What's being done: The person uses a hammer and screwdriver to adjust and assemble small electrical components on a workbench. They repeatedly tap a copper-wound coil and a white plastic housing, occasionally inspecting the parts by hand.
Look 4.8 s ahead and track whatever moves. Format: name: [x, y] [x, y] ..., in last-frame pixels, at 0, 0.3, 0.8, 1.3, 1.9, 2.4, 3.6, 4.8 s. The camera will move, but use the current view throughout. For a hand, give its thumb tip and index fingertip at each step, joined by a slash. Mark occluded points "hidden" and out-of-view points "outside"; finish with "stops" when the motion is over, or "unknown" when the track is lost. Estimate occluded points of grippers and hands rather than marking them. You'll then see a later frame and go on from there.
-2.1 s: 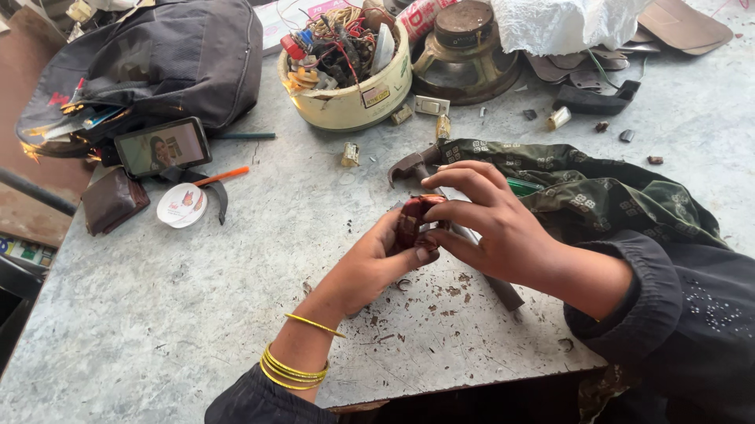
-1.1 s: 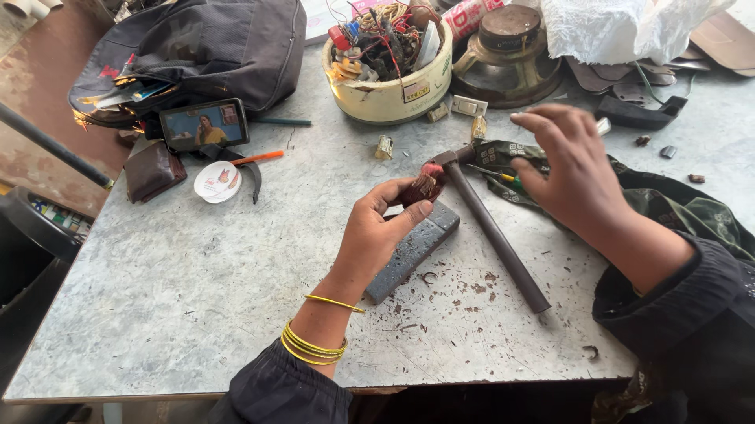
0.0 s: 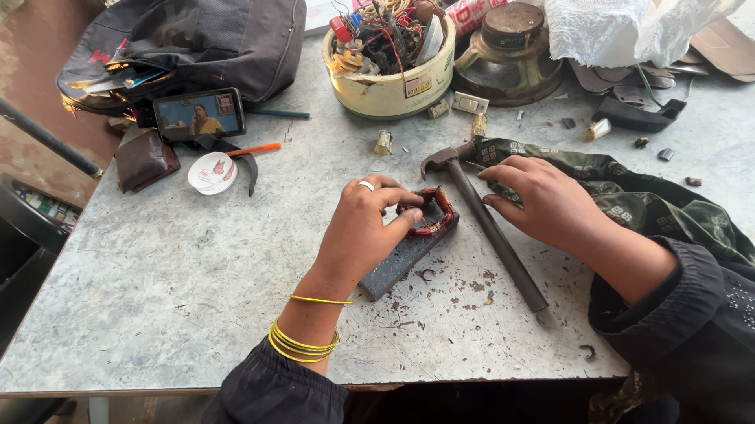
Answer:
copper wire coil: [429, 212] [430, 213] [438, 211] [452, 217] [436, 207] [425, 215] [418, 222] [412, 217]
claw hammer: [486, 224] [486, 224] [486, 224] [486, 224] [486, 224] [486, 224] [501, 175] [512, 157]
left hand: [417, 215]/[419, 202] [421, 218]/[419, 211] [440, 245]/[437, 174] [459, 255]/[467, 183] [445, 242]/[429, 170] [424, 257]/[424, 194] [414, 251]/[417, 194] [411, 246]/[407, 185]
right hand: [487, 201]/[484, 175] [480, 204]/[470, 182] [469, 228]/[453, 210] [475, 240]/[453, 223] [539, 142]/[535, 112] [528, 160]/[524, 130] [493, 186]/[492, 159] [521, 180]/[505, 140]

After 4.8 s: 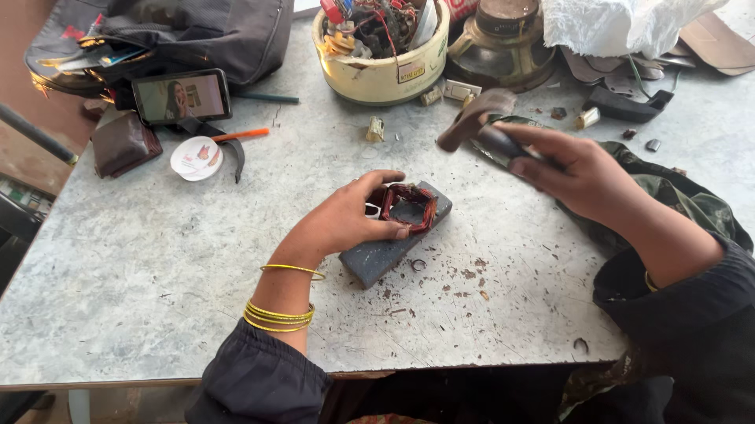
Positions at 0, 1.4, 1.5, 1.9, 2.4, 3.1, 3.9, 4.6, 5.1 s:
copper wire coil: [408, 208] [413, 213] [414, 213] [417, 214] [409, 225] [407, 220] [412, 209] [437, 220] [436, 234]
claw hammer: [510, 148] [539, 169] [479, 205] [469, 214] [459, 214] [450, 222] [537, 177] [533, 202] [533, 202]
left hand: [408, 238]/[403, 176] [401, 197]/[405, 190] [402, 197]/[408, 192] [395, 173]/[403, 193] [372, 162]/[404, 200] [384, 168]/[397, 196] [406, 194]/[402, 190] [419, 202]/[421, 193] [428, 209]/[427, 204]
right hand: [518, 172]/[502, 131] [546, 197]/[521, 147] [499, 236]/[472, 218] [486, 237]/[454, 209] [474, 239]/[446, 199] [464, 250]/[439, 211] [516, 188]/[502, 152] [467, 263]/[448, 242] [466, 258]/[445, 268]

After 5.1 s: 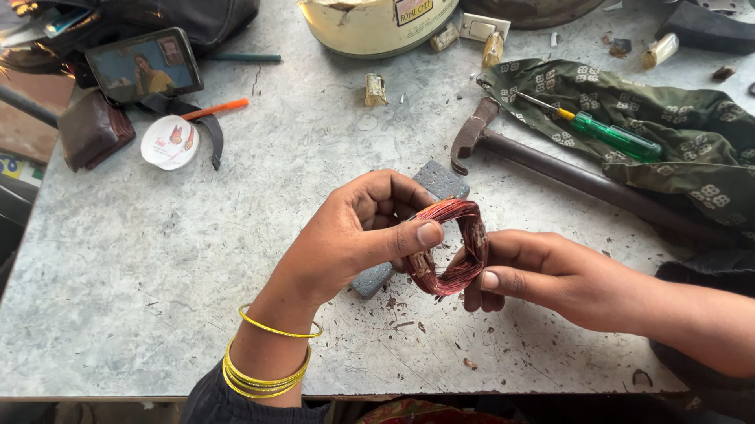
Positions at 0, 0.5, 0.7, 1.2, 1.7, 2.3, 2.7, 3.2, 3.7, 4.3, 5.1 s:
copper wire coil: [446, 247] [461, 231] [469, 218] [503, 232] [479, 206] [469, 228] [468, 234] [463, 235] [474, 258] [465, 241] [398, 186]
left hand: [432, 228]/[432, 210] [441, 252]/[458, 191] [450, 253]/[464, 194] [494, 294]/[487, 256] [470, 255]/[475, 232] [478, 226]/[471, 182] [486, 241]/[469, 224] [486, 241]/[471, 223] [499, 264]/[498, 238] [482, 238]/[478, 213] [391, 150]/[402, 165]
right hand: [487, 274]/[460, 279] [499, 260]/[464, 264] [510, 244]/[472, 211] [517, 231]/[509, 180] [519, 234]/[490, 208] [517, 245]/[478, 226] [504, 257]/[507, 215] [509, 241]/[500, 219] [510, 261]/[498, 248] [522, 215]/[489, 214] [541, 153]/[560, 128]

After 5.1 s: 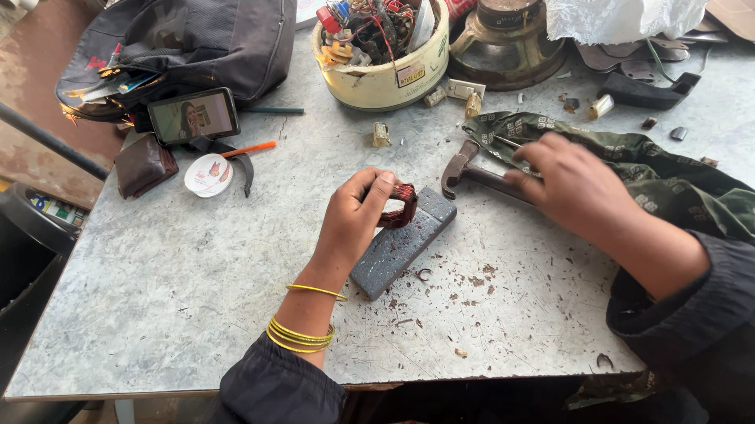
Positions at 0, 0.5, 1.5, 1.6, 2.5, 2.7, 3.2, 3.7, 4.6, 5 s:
copper wire coil: [394, 205] [390, 209] [394, 222] [395, 219] [391, 221] [382, 193] [418, 187] [475, 215] outside [751, 373]
claw hammer: [531, 196] [501, 157] [497, 211] [527, 178] [472, 223] [524, 184] [550, 194] stops
left hand: [389, 176]/[398, 189] [385, 176]/[394, 178] [394, 193]/[401, 183] [393, 194]/[399, 184] [388, 183]/[396, 179] [353, 157]/[378, 165] [401, 193]/[398, 157] [445, 224]/[444, 186] [392, 190]/[387, 161] [350, 235]/[343, 217]
right hand: [509, 183]/[525, 164] [511, 180]/[499, 137] [493, 247]/[462, 205] [515, 202]/[491, 150] [488, 249]/[457, 216] [502, 201]/[483, 160] [478, 228]/[462, 176] [483, 259]/[468, 184] outside outside

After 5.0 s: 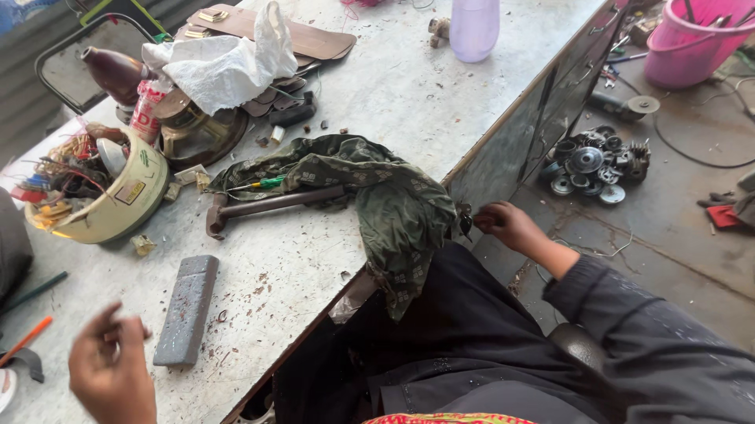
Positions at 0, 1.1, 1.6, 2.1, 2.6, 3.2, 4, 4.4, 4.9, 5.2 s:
copper wire coil: [465, 220] [650, 284] [533, 250] hidden hidden hidden hidden hidden hidden hidden
grey rectangular block: [186, 310] [186, 310] [186, 310] [186, 310] [186, 310] [186, 310] [122, 315] [80, 315] outside outside
dark green patterned cloth: [377, 200] [377, 200] [377, 200] [377, 200] [377, 200] [377, 200] [346, 103] [281, 236] outside outside
wooden cabinet door: [501, 165] [585, 171] [565, 169] [565, 169] [508, 192] hidden hidden hidden hidden hidden
right hand: [486, 226]/[485, 207] [649, 273]/[644, 263] [536, 243]/[531, 241] [593, 182]/[613, 151] [545, 198]/[561, 201] [377, 228]/[371, 194] [343, 100]/[340, 95] unknown

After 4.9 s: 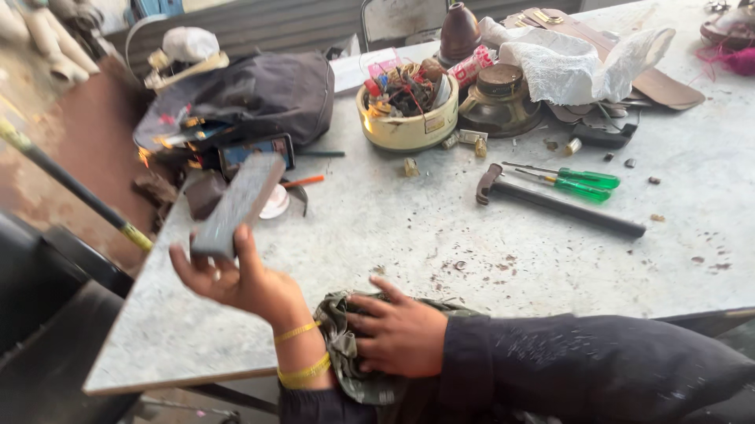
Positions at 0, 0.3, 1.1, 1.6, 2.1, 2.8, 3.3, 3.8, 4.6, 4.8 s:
claw hammer: [557, 205] [557, 205] [557, 205] [557, 205] [557, 205] [557, 205] [578, 216] [592, 201] [584, 210] [580, 208]
grey rectangular block: [239, 206] [244, 219] [365, 237] [399, 258] [441, 273] [471, 282] [478, 239] [491, 232] stops
dark green patterned cloth: [360, 347] [316, 273] [442, 248] outside outside outside [738, 193] stops
white plastic switch housing: [472, 138] [472, 138] [472, 138] [472, 138] [472, 138] [472, 138] [472, 138] [473, 164] [474, 223] [462, 246]
small yellowish plastic part: [480, 147] [480, 147] [480, 147] [480, 147] [480, 147] [480, 147] [480, 147] [490, 162] [488, 170] [488, 170]
left hand: [244, 232]/[171, 245] [244, 249]/[171, 259] [357, 250]/[323, 217] [390, 268]/[361, 241] [429, 304]/[404, 252] [451, 311]/[444, 268] [468, 267]/[452, 234] [478, 155]/[493, 137] [485, 227]/[486, 203] [469, 252]/[469, 228]
right hand: [360, 360]/[354, 337] [324, 300]/[316, 272] [435, 246]/[438, 223] outside outside [667, 203]/[658, 186] [546, 221]/[536, 197] [567, 210]/[556, 189] [561, 214]/[548, 189] [558, 213]/[546, 188]

